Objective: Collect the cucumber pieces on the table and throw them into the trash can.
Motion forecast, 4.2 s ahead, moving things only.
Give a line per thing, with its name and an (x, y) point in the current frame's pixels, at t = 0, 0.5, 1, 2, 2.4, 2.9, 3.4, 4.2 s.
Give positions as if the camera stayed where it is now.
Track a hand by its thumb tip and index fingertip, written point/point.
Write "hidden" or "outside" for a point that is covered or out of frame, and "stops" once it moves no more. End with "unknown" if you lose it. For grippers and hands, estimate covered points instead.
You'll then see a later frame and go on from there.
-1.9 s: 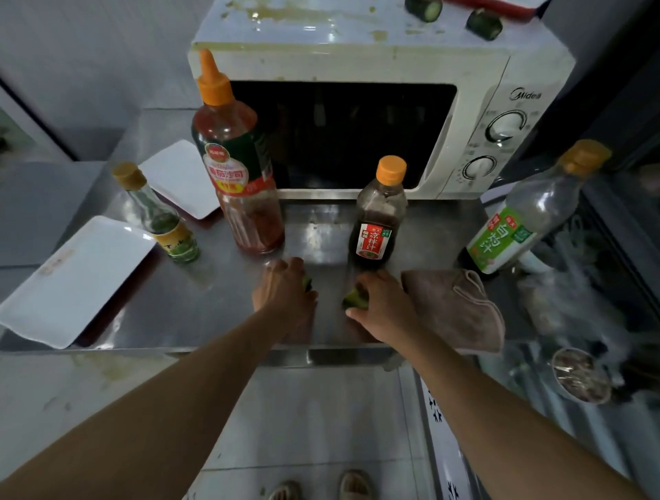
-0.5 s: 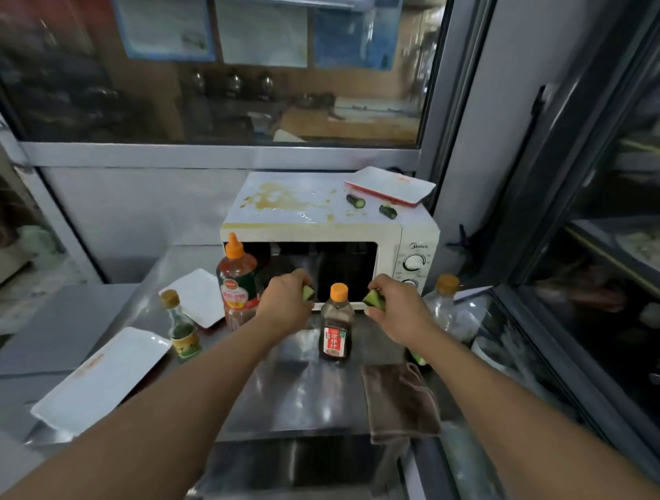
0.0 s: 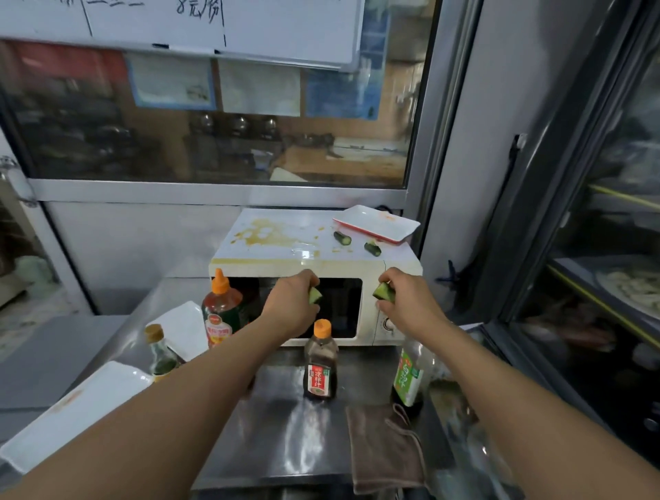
light green cucumber piece: (315, 296) (322, 240) (338, 227) (342, 234) (332, 225) (327, 225) (331, 223) (372, 248)
light green cucumber piece: (384, 292) (386, 244) (384, 234) (381, 237) (375, 238) (370, 241) (374, 231) (421, 260)
dark green cucumber piece: (342, 238) (342, 238) (342, 238) (345, 239) (336, 229) (331, 227) (335, 225) (374, 254)
dark green cucumber piece: (372, 248) (372, 248) (372, 248) (372, 248) (370, 247) (368, 245) (373, 234) (420, 264)
left hand: (316, 302)/(316, 277) (318, 243)/(326, 230) (330, 227)/(344, 222) (341, 238)/(350, 230) (334, 230)/(338, 222) (330, 229)/(333, 223) (332, 228)/(336, 222) (374, 257)/(380, 248)
right hand: (377, 298)/(381, 279) (382, 249)/(385, 237) (377, 238)/(383, 228) (376, 241)/(381, 231) (368, 242)/(374, 234) (363, 246)/(368, 239) (374, 235)/(372, 230) (413, 264)/(420, 252)

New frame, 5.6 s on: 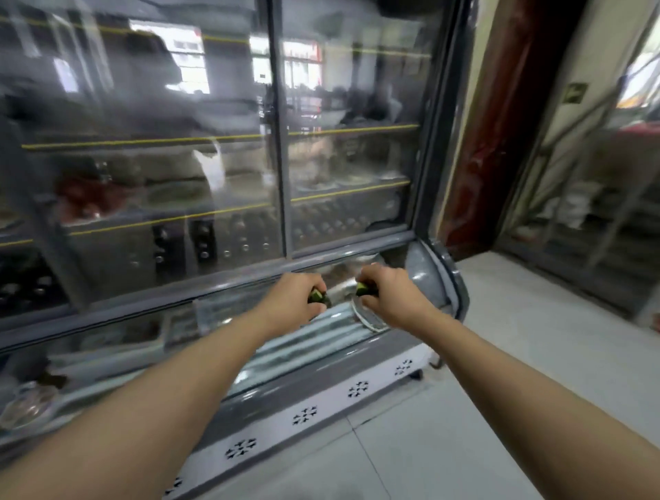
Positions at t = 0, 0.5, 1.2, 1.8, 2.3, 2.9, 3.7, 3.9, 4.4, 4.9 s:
light green cucumber piece: (315, 295) (521, 294) (600, 236) (631, 215) (600, 196) (576, 178) (526, 169) (512, 167) (491, 169) (485, 186)
light green cucumber piece: (364, 287) (583, 298) (659, 247) outside (640, 196) (606, 175) (540, 165) (523, 163) (489, 164) (478, 180)
dark green cucumber piece: (323, 301) (528, 301) (605, 241) (637, 219) (605, 199) (579, 180) (528, 170) (514, 169) (491, 170) (485, 186)
dark green cucumber piece: (365, 293) (578, 306) (655, 255) outside (637, 202) (603, 180) (539, 168) (522, 165) (490, 165) (479, 181)
left hand: (327, 304)/(324, 291) (530, 302)/(529, 291) (606, 241)/(605, 237) (639, 219)/(635, 215) (606, 199)/(604, 197) (582, 180)/(578, 178) (530, 170)/(525, 169) (515, 168)/(510, 167) (493, 169)/(488, 169) (487, 186)/(482, 186)
right hand: (362, 294)/(362, 283) (577, 301)/(575, 292) (654, 249)/(653, 244) outside (638, 198)/(634, 193) (605, 178)/(601, 174) (541, 166)/(536, 164) (525, 164)/(519, 162) (492, 165)/(487, 164) (481, 180)/(476, 180)

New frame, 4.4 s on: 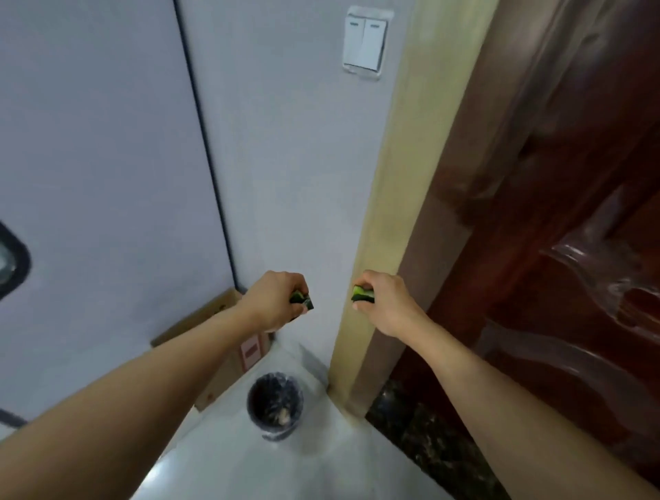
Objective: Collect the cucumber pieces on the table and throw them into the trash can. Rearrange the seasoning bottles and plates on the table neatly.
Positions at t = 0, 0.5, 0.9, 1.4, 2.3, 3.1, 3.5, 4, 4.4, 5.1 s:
light green cucumber piece: (297, 296) (249, 319) (237, 334) (254, 370) (262, 405) hidden hidden hidden hidden hidden
light green cucumber piece: (362, 292) (303, 299) (279, 310) (279, 350) (277, 399) hidden hidden hidden hidden hidden
dark green cucumber piece: (306, 302) (259, 321) (247, 335) (260, 370) (265, 406) hidden hidden hidden hidden hidden
dark green cucumber piece: (363, 299) (306, 305) (282, 315) (281, 354) (278, 402) hidden hidden hidden hidden hidden
left hand: (306, 303)/(306, 290) (259, 324)/(256, 312) (248, 336)/(244, 327) (263, 371)/(258, 367) (265, 409)/(261, 401) (266, 395)/(254, 382) (251, 384)/(234, 367) (209, 350)/(185, 332) (165, 342)/(127, 326) outside
right hand: (356, 300)/(354, 284) (301, 307)/(294, 293) (278, 318)/(272, 308) (278, 358)/(271, 349) (280, 402)/(273, 398) (288, 389)/(274, 372) (284, 367)/(267, 349) (258, 324)/(225, 310) (222, 308)/(174, 288) outside

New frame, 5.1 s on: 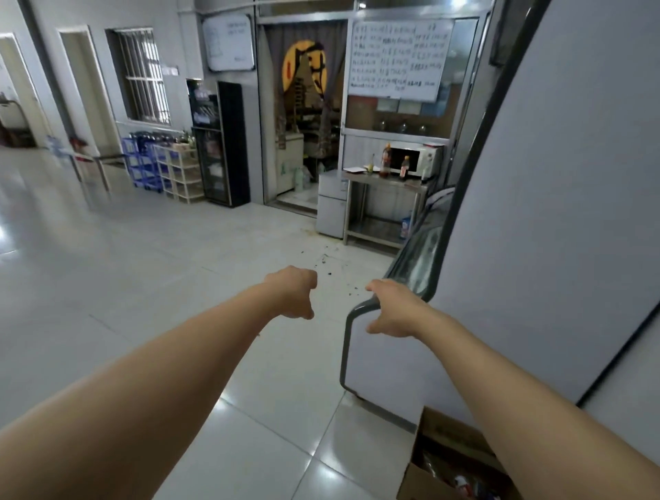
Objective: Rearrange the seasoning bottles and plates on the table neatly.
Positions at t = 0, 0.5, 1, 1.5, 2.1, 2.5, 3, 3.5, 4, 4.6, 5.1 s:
left hand: (312, 311)/(313, 282) (240, 249)/(247, 225) (257, 207)/(262, 191) (267, 188)/(271, 178) (283, 173)/(288, 166) (305, 163)/(309, 157) (321, 158)/(324, 153) (338, 153)/(341, 149) (356, 149)/(358, 146) (367, 149)/(370, 146) (373, 151)/(374, 149)
right hand: (364, 327)/(365, 282) (281, 256)/(291, 222) (286, 210)/(293, 187) (288, 192)/(294, 176) (298, 177)/(306, 165) (319, 165)/(325, 155) (333, 159)/(338, 151) (349, 155)/(355, 148) (366, 151)/(371, 145) (377, 151)/(383, 147) (383, 150)/(391, 146)

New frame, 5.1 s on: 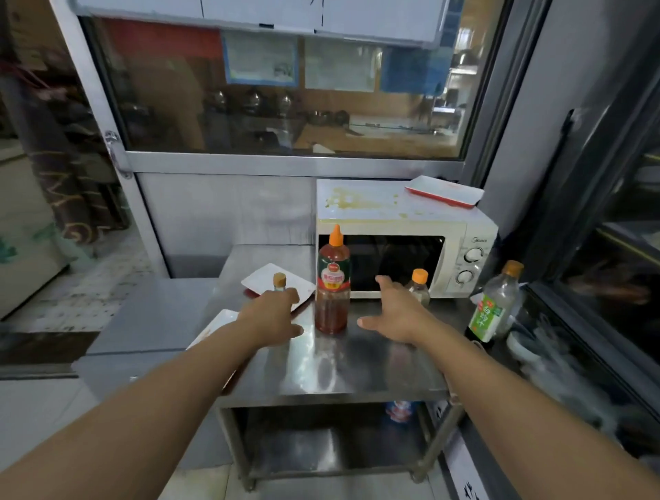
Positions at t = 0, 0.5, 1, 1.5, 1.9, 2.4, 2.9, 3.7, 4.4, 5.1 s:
large ketchup bottle with orange nozzle: (333, 286) (333, 286) (333, 281) (335, 278) (337, 281) (329, 270) (296, 241) (255, 204) (283, 202) (292, 217)
small green bottle with gold cap: (279, 289) (279, 289) (279, 289) (279, 289) (280, 307) (270, 302) (233, 276) (199, 222) (237, 213) (252, 218)
left hand: (303, 326)/(296, 298) (302, 285)/(296, 261) (289, 273)/(287, 253) (282, 285)/(278, 264) (282, 291)/(276, 283) (271, 286)/(264, 280) (236, 255)/(225, 249) (200, 204)/(193, 199) (239, 198)/(235, 195) (256, 207)/(252, 203)
right hand: (356, 318)/(376, 273) (330, 278)/(352, 251) (317, 273)/(343, 250) (322, 266)/(346, 251) (324, 271)/(348, 254) (315, 259)/(340, 240) (279, 224)/(305, 206) (240, 183)/(272, 174) (270, 191)/(296, 180) (284, 209)/(306, 200)

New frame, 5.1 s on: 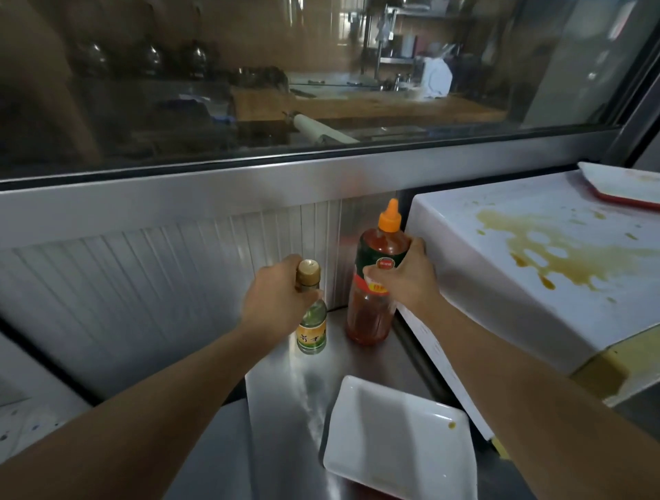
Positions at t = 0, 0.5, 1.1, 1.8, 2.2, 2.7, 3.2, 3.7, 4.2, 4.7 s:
large ketchup bottle with orange nozzle: (376, 280) (380, 281) (382, 275) (384, 266) stops
small green bottle with gold cap: (310, 312) (307, 316) (308, 310) (323, 308) (325, 308) (340, 295) stops
left hand: (317, 288)/(307, 280) (316, 292)/(306, 282) (316, 290)/(307, 282) (332, 287)/(320, 276) (332, 287)/(323, 277) (349, 276)/(339, 265) (351, 271)/(339, 259) (344, 284)/(327, 262) (341, 353)/(333, 304) (475, 496)/(463, 408)
right hand: (363, 270)/(396, 240) (369, 293)/(401, 254) (360, 313)/(391, 303) (372, 305)/(396, 298) (368, 321)/(393, 308) (364, 359)/(382, 321) (362, 363)/(376, 321) (357, 369)/(376, 323) (374, 402)/(395, 342) outside/(596, 480)

